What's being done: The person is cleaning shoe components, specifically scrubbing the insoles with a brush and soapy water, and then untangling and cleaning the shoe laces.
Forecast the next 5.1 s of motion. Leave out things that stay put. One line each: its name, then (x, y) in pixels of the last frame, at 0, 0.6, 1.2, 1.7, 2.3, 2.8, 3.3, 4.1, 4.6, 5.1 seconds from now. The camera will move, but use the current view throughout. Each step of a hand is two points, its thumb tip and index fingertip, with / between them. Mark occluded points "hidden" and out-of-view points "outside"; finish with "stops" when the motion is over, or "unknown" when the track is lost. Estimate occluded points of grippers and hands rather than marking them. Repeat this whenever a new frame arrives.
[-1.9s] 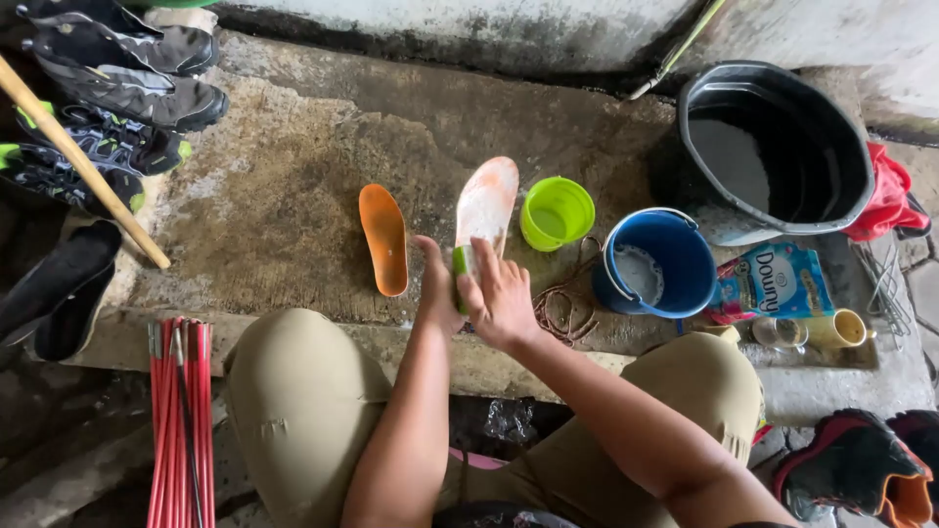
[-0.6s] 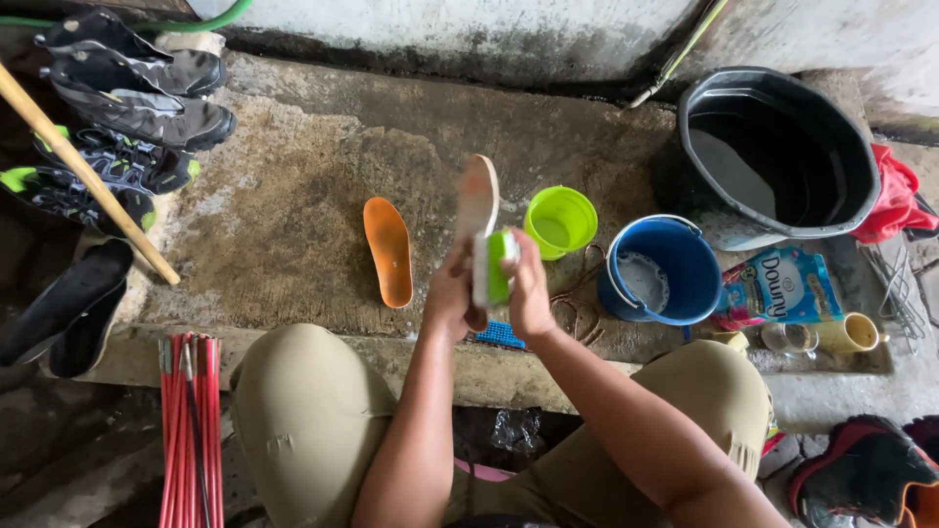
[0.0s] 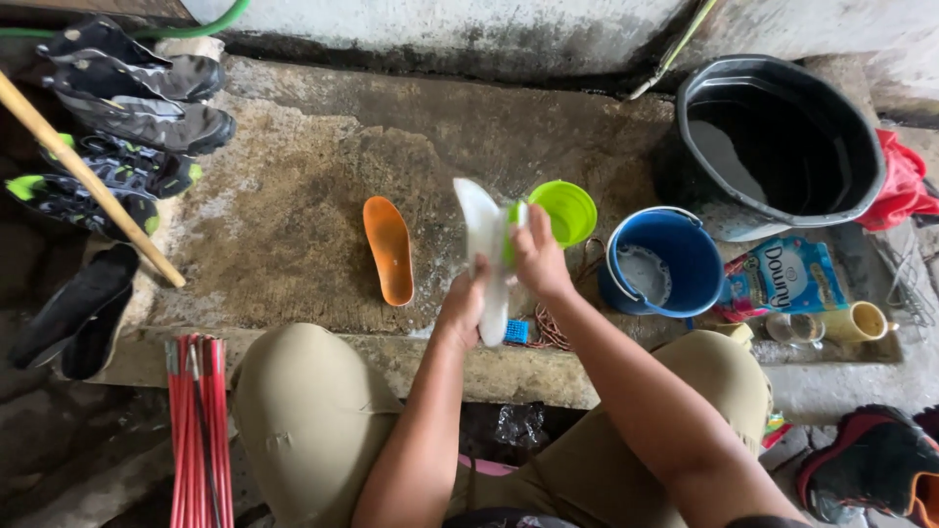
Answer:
orange and white insole: (486, 257) (461, 227) (460, 246) (484, 246) (505, 280) (486, 307) (509, 304) (489, 294) (502, 312) (495, 328)
green scrub brush: (512, 235) (494, 249) (491, 266) (472, 278) (529, 235) (481, 268) (531, 217) (516, 246) (498, 247) (487, 262)
left hand: (484, 252)/(503, 272) (438, 236)/(484, 232) (449, 246)/(471, 252) (417, 239)/(493, 245) (455, 243)/(524, 264) (444, 241)/(499, 271) (478, 261)/(533, 295) (484, 221)/(487, 247) (513, 304)/(517, 263) (501, 301)/(510, 277)
right hand: (516, 224)/(534, 204) (495, 247)/(511, 213) (497, 259)/(502, 233) (472, 277)/(480, 243) (537, 226)/(541, 212) (476, 269)/(486, 223) (531, 202)/(537, 185) (515, 246)/(531, 221) (520, 245)/(513, 213) (486, 266)/(494, 222)

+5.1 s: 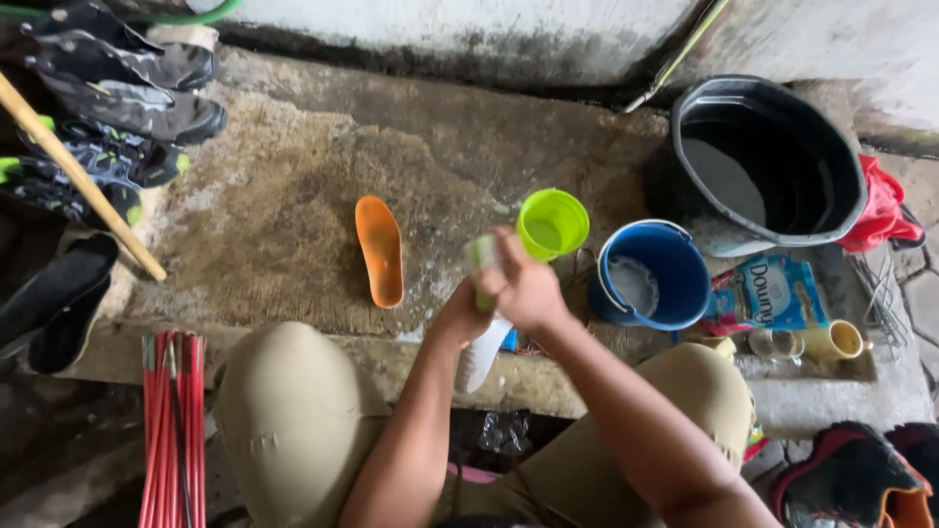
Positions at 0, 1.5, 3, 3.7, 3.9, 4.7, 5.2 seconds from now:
orange and white insole: (487, 334) (458, 235) (436, 228) (447, 262) stops
orange and white insole: (380, 251) (380, 251) (380, 251) (381, 248) (412, 234) (476, 192) (493, 227)
green scrub brush: (483, 268) (490, 252) (483, 303) (639, 293) (625, 295) (468, 257) (505, 236)
left hand: (495, 308)/(505, 284) (434, 231)/(496, 237) (420, 228)/(443, 229) (390, 302)/(370, 297) (409, 271)/(407, 274) (444, 228)/(458, 223) (488, 245)/(488, 257)
right hand: (481, 273)/(491, 228) (495, 250)/(504, 217) (484, 287)/(481, 277) (640, 314)/(656, 305) (619, 310)/(622, 290) (459, 269)/(481, 231) (496, 241)/(519, 206)

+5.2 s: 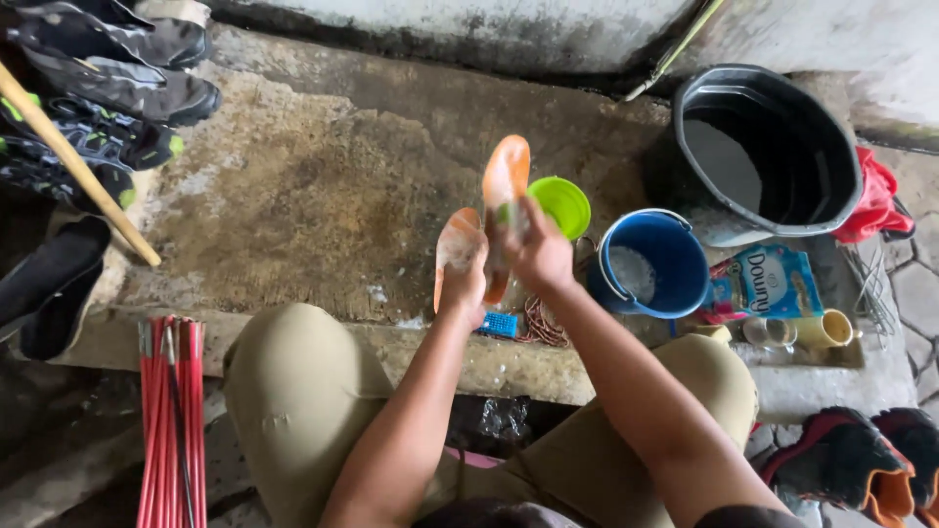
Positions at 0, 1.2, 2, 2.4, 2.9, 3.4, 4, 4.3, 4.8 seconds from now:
orange and white insole: (502, 213) (511, 268) (484, 188) (478, 189) (485, 193) (476, 245) (493, 285) (480, 280) (501, 286)
green scrub brush: (509, 223) (524, 221) (487, 242) (486, 248) (496, 233) (486, 263) (499, 225) (479, 255) (527, 210)
left hand: (494, 232)/(492, 244) (476, 238)/(514, 278) (459, 227)/(483, 232) (458, 229)/(475, 232) (482, 220)/(485, 230) (473, 211)/(480, 216) (477, 215)/(512, 235) (457, 232)/(491, 247) (489, 229)/(503, 243)
right hand: (501, 228)/(523, 193) (530, 199)/(549, 192) (477, 253)/(498, 208) (478, 266)/(487, 218) (486, 235)/(510, 196) (475, 261)/(490, 223) (497, 228)/(512, 193) (476, 267)/(490, 226) (529, 198)/(544, 175)

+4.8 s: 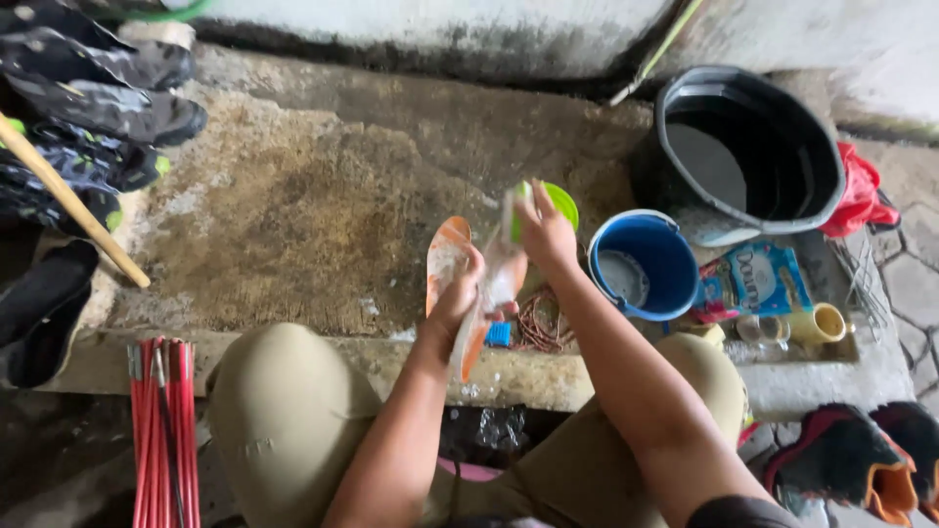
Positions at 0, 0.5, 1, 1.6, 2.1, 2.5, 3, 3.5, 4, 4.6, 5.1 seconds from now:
orange and white insole: (490, 290) (478, 296) (483, 283) (478, 273) (489, 284) (480, 283) (471, 263) (471, 256) (491, 299) (467, 247) (436, 219)
green scrub brush: (515, 214) (485, 252) (512, 226) (473, 259) (513, 215) (500, 223) (486, 257) (462, 273) (511, 220) (466, 277) (479, 260)
left hand: (477, 235)/(492, 248) (502, 229)/(502, 250) (481, 223)/(508, 236) (471, 213)/(486, 254) (484, 233)/(518, 261) (464, 231)/(475, 239) (456, 214)/(481, 244) (439, 226)/(466, 258) (479, 238)/(511, 272) (431, 226)/(471, 247) (387, 190)/(425, 214)
right hand: (517, 203)/(531, 179) (488, 250)/(513, 220) (513, 223)/(530, 200) (468, 258)/(487, 226) (516, 205)/(531, 191) (505, 213)/(518, 189) (482, 257)/(500, 221) (461, 283)/(468, 239) (513, 207)/(523, 181) (460, 286)/(471, 244) (469, 254)/(485, 219)

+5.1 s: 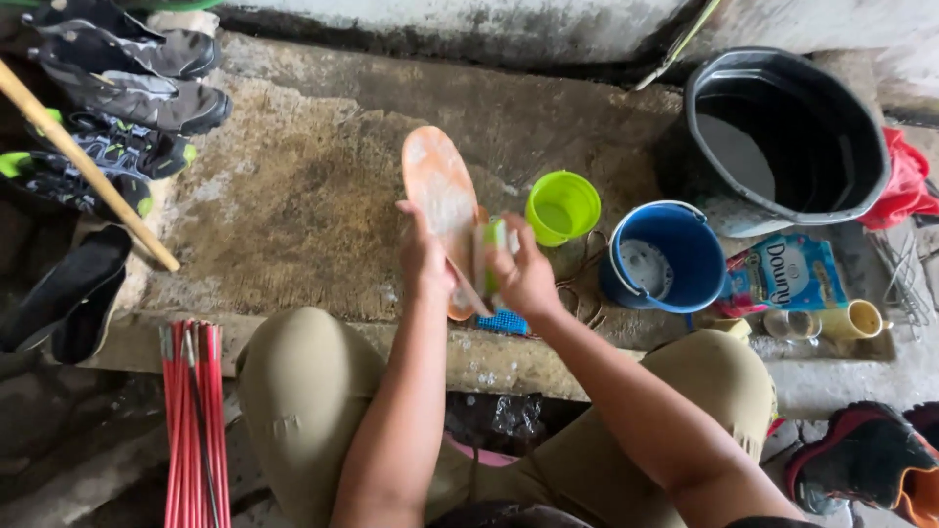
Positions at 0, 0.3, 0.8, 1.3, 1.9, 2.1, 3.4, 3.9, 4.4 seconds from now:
orange and white insole: (448, 213) (460, 242) (471, 260) (452, 255) (506, 273) (484, 283) (493, 296) (497, 279) (459, 274)
green scrub brush: (491, 254) (521, 229) (495, 239) (468, 272) (539, 211) (490, 248) (527, 221) (517, 221) (495, 267)
left hand: (398, 184)/(437, 208) (453, 214)/(397, 209) (459, 224)/(489, 230) (467, 247)/(473, 229) (524, 259)/(537, 264) (526, 304)/(528, 280) (476, 232)/(515, 257) (508, 239)/(509, 256) (394, 205)/(435, 184)
right hand: (481, 248)/(498, 213) (536, 206)/(536, 197) (494, 230)/(507, 191) (459, 274)/(472, 229) (537, 199)/(548, 180) (492, 247)/(492, 207) (523, 214)/(540, 191) (514, 211)/(527, 188) (500, 248)/(493, 236)

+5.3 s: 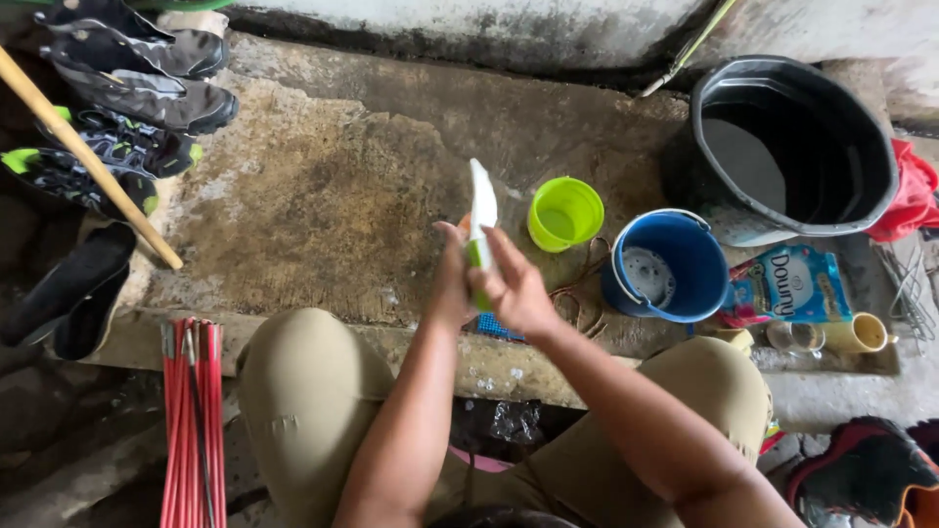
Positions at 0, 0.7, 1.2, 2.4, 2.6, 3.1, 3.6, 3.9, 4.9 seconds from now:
orange and white insole: (481, 227) (489, 228) (462, 213) (458, 237) (456, 232) (434, 215) stops
green scrub brush: (478, 270) (504, 256) (496, 259) (511, 314) (509, 299) (529, 238) (652, 287) (637, 286) (450, 290)
reddish-brown shoelaces: (578, 309) (578, 309) (578, 309) (578, 309) (572, 212) (588, 126) (553, 199) (510, 219) (447, 211)
left hand: (443, 209)/(484, 210) (437, 207)/(501, 205) (460, 223)/(463, 225) (474, 303)/(431, 263) (464, 298)/(422, 263) (441, 291)/(401, 255) (458, 285)/(469, 280) (424, 273)/(421, 266) (446, 314)/(436, 309)
right hand: (467, 275)/(478, 228) (495, 247)/(508, 219) (484, 252)/(497, 216) (499, 304)/(516, 310) (507, 287)/(512, 301) (523, 235)/(536, 236) (639, 289)/(655, 296) (641, 278)/(640, 281) (463, 326)/(472, 292)

